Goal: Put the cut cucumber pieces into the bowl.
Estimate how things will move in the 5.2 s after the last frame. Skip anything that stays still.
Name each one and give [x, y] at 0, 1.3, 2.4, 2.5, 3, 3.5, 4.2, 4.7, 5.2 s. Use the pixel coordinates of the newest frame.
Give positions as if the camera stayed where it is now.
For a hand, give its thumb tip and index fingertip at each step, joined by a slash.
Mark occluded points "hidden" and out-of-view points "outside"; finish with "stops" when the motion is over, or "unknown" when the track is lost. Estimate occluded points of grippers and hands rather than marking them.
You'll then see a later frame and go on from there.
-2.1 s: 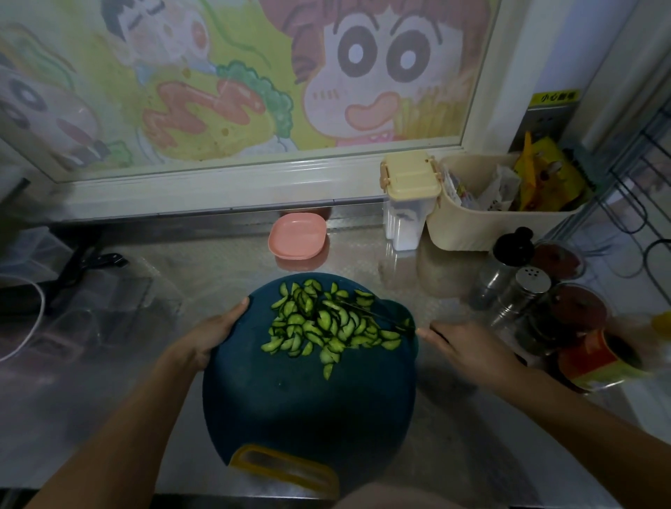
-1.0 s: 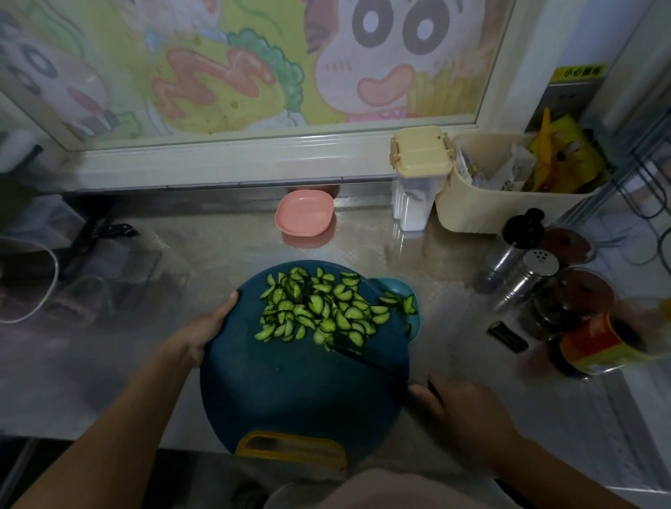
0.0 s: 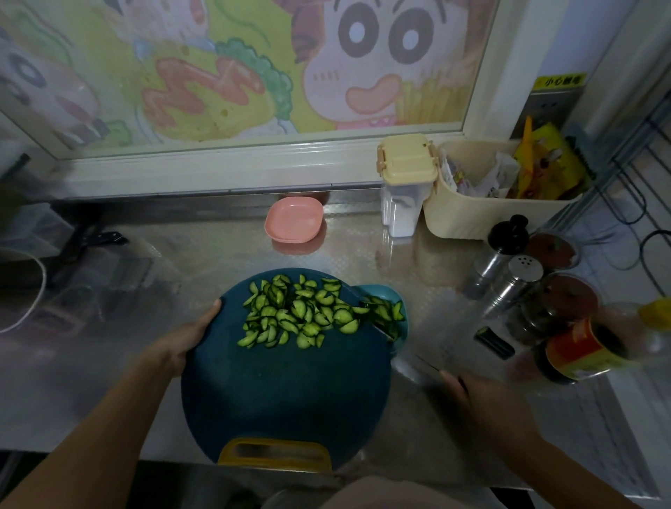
round teal cutting board with yellow handle: [286, 370] [273, 379] [287, 383] [289, 385] [284, 382] [271, 389] [287, 387] [285, 384] [276, 390]
black kitchen knife: [423, 361] [419, 356] [370, 389] [378, 389] [406, 374] [430, 359] [385, 377] [417, 354] [431, 345]
pile of cut cucumber pieces: [304, 311] [286, 316] [302, 319] [304, 319] [308, 317] [290, 321] [303, 318] [310, 314] [301, 316]
left hand: [224, 305]/[242, 327] [212, 304]/[230, 327] [229, 302]/[242, 322] [232, 302]/[244, 324] [228, 305]/[241, 329] [214, 311]/[230, 336] [231, 299]/[241, 323] [228, 303]/[240, 326] [219, 308]/[234, 334]
right hand: [438, 380]/[441, 384] [436, 373]/[449, 387] [398, 416]/[397, 397] [396, 414]/[404, 402] [415, 385]/[429, 391] [439, 364]/[450, 380] [422, 408]/[409, 387] [449, 370]/[438, 356] [476, 365]/[463, 365]

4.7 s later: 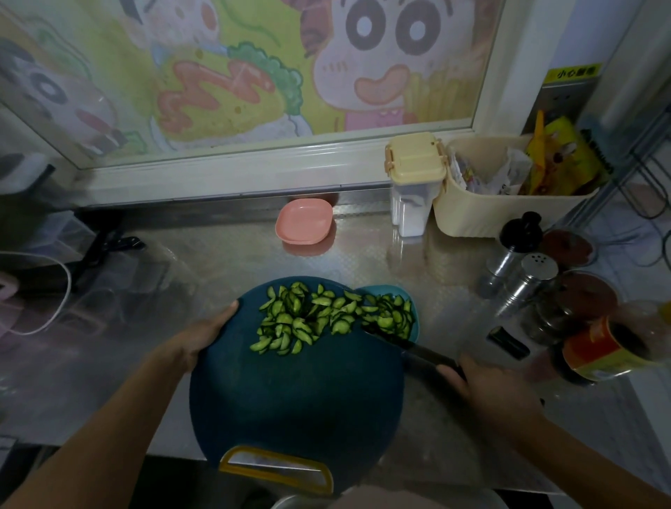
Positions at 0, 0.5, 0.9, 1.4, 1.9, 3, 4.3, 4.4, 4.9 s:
round teal cutting board with yellow handle: [297, 384] [288, 390] [301, 396] [304, 403] [268, 407] [297, 394] [316, 421] [314, 419] [297, 414]
black kitchen knife: [428, 355] [441, 346] [397, 371] [419, 373] [413, 356] [397, 361] [405, 390] [407, 386] [422, 366]
pile of cut cucumber pieces: [320, 316] [311, 317] [318, 323] [329, 325] [288, 330] [305, 319] [343, 335] [343, 332] [350, 327]
left hand: [240, 305]/[253, 328] [232, 310]/[247, 335] [248, 309]/[252, 334] [258, 311]/[263, 336] [222, 315]/[233, 339] [245, 304]/[257, 330] [275, 318]/[275, 345] [272, 318]/[272, 345] [254, 318]/[255, 346]
right hand: [459, 372]/[449, 358] [487, 366]/[475, 366] [421, 393]/[429, 393] [427, 382]/[445, 401] [430, 371]/[434, 378] [411, 369]/[427, 390] [414, 398]/[431, 406] [417, 391]/[441, 411] [432, 370]/[443, 369]

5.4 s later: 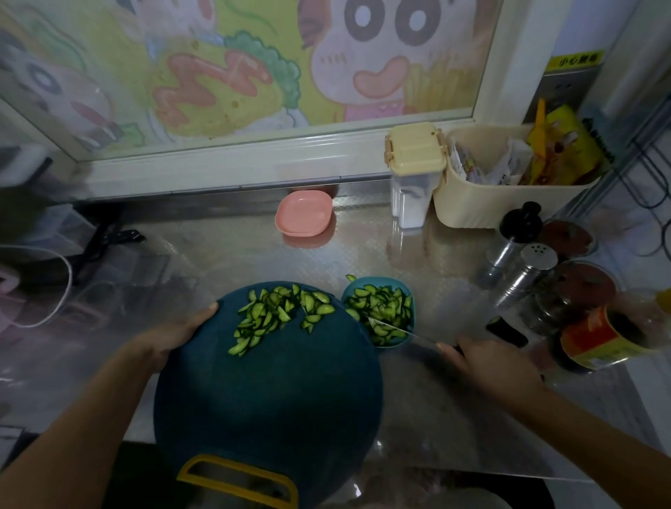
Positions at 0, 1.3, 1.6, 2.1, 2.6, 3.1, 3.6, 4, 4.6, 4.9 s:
round teal cutting board with yellow handle: [268, 397] [300, 394] [300, 398] [288, 390] [281, 382] [289, 390] [285, 387] [300, 383] [316, 393] [315, 398]
black kitchen knife: [428, 341] [393, 366] [408, 349] [421, 342] [416, 355] [422, 306] [425, 313] [377, 344] [346, 370] [355, 367]
pile of cut cucumber pieces: [320, 311] [338, 306] [351, 309] [357, 301] [377, 298] [379, 301] [381, 301] [335, 296] [337, 309] [339, 310]
left hand: [222, 305]/[229, 329] [259, 295]/[268, 317] [263, 300]/[266, 323] [254, 294]/[255, 317] [242, 285]/[247, 312] [253, 292]/[258, 317] [246, 290]/[250, 316] [264, 281]/[268, 308] [285, 281]/[289, 310] [284, 287]/[284, 315]
right hand: [464, 357]/[450, 346] [408, 382]/[423, 383] [434, 371]/[434, 367] [461, 364]/[449, 360] [455, 376]/[448, 375] [433, 308]/[448, 323] [442, 320]/[455, 323] [411, 366]/[404, 354] [353, 388]/[377, 393] [360, 385]/[389, 396]

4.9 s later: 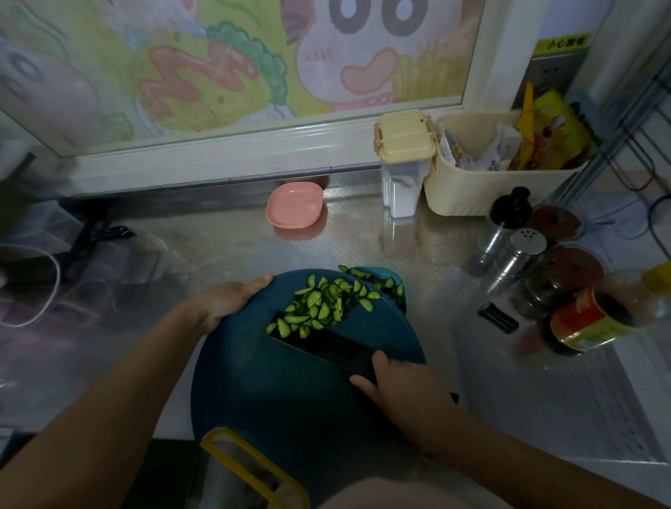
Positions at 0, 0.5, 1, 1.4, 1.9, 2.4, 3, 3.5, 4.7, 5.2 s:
round teal cutting board with yellow handle: [309, 388] [307, 394] [303, 397] [297, 398] [286, 396] [270, 396] [268, 395] [270, 381] [316, 370] [306, 379]
black kitchen knife: [348, 356] [386, 366] [403, 361] [418, 356] [422, 339] [422, 322] [425, 333] [458, 349] [359, 357] [403, 348]
pile of cut cucumber pieces: [331, 300] [345, 304] [350, 307] [358, 304] [363, 299] [366, 297] [369, 290] [369, 290] [350, 280] [352, 288]
left hand: [275, 279]/[276, 307] [276, 281]/[275, 311] [269, 287]/[267, 316] [259, 292]/[261, 319] [245, 293]/[247, 320] [224, 295]/[230, 321] [222, 296]/[233, 320] [229, 283]/[237, 309] [278, 259]/[284, 292] [266, 269]/[271, 297]
right hand: [353, 374]/[383, 384] [407, 401]/[400, 373] [401, 381]/[413, 368] [423, 378]/[432, 365] [414, 346]/[430, 338] [426, 315]/[453, 346] [424, 316]/[449, 348] [463, 332]/[491, 370] [377, 366]/[389, 363] [416, 367]/[419, 354]

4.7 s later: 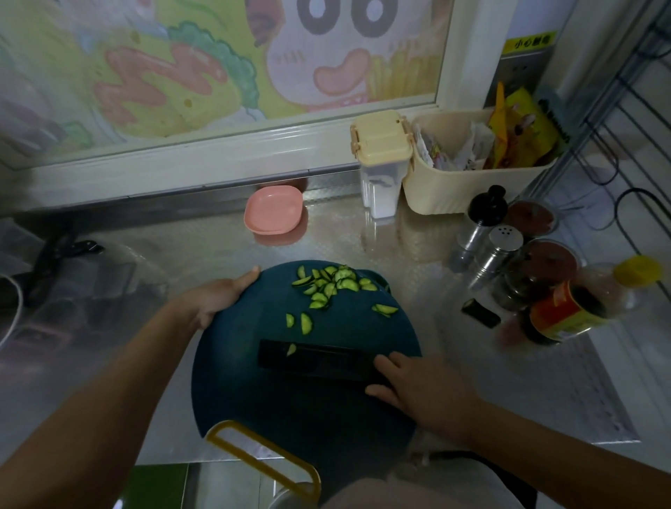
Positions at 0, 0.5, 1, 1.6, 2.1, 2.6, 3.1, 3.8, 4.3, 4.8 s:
round teal cutting board with yellow handle: [306, 380] [297, 390] [282, 399] [276, 395] [305, 404] [300, 431] [303, 429] [299, 418] [287, 418] [286, 410]
black kitchen knife: [349, 365] [392, 353] [412, 337] [392, 338] [325, 360] [332, 385] [348, 380] [373, 378] [380, 379] [393, 365]
pile of cut cucumber pieces: [335, 285] [338, 292] [344, 293] [347, 291] [342, 298] [351, 308] [353, 310] [355, 304] [353, 306] [357, 302]
left hand: [260, 269]/[269, 302] [249, 280]/[255, 308] [231, 293]/[239, 318] [224, 289]/[235, 316] [251, 293]/[264, 323] [252, 318]/[261, 349] [254, 315]/[261, 344] [249, 308]/[257, 334] [234, 310]/[240, 338] [233, 302]/[241, 329]
right hand: [368, 375]/[379, 368] [406, 372]/[408, 356] [420, 348]/[424, 332] [404, 351]/[411, 366] [319, 386]/[337, 358] [342, 439]/[340, 384] [356, 421]/[365, 369] [375, 394]/[392, 409] [386, 402]/[395, 400] [406, 388]/[406, 378]

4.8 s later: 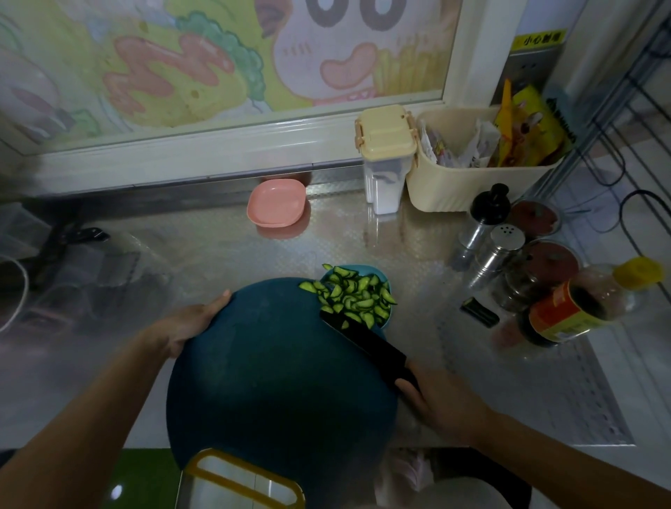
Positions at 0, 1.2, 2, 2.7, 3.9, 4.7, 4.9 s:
round teal cutting board with yellow handle: [281, 399] [246, 396] [268, 405] [226, 330] [233, 311] stops
black kitchen knife: [388, 359] [391, 339] [392, 354] [400, 337] [407, 309] [426, 310] [434, 308]
left hand: [232, 291]/[239, 318] [202, 290]/[207, 320] [249, 285]/[249, 315] [136, 292]/[157, 312] [367, 337]/[373, 272] [365, 323]/[367, 279] [356, 306]/[357, 279]
right hand: [400, 382]/[401, 372] [398, 346]/[402, 365] [401, 376]/[401, 379] [411, 345]/[407, 357] [405, 324]/[417, 309] [431, 333]/[445, 305] [444, 329]/[453, 306]

